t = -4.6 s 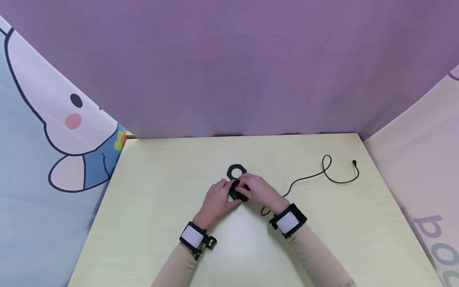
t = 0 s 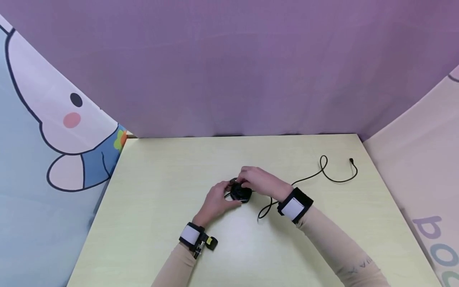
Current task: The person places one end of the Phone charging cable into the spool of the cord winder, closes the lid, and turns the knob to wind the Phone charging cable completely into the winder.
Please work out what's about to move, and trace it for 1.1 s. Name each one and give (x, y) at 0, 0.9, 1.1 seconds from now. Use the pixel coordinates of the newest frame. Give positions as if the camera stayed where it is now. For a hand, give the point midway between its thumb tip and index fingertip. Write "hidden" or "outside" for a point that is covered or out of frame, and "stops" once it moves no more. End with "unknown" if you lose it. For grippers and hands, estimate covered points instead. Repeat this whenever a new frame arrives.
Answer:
right hand: (238, 186) (242, 197) (242, 198)

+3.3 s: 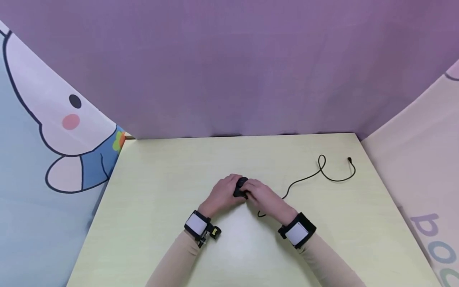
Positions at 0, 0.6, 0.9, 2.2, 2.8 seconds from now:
right hand: (243, 192) (253, 189) (252, 189) (247, 193) (249, 194)

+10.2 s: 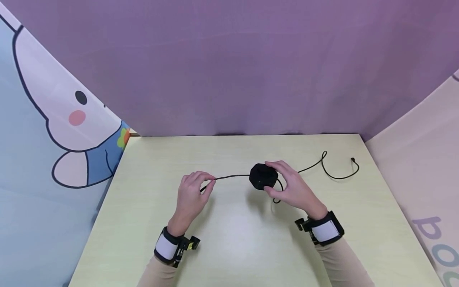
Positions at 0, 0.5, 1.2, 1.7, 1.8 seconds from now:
black cord winder: (263, 176) (257, 178) (254, 180) stops
left hand: (213, 181) (225, 181) (237, 181) stops
right hand: (263, 176) (256, 177) (254, 179) stops

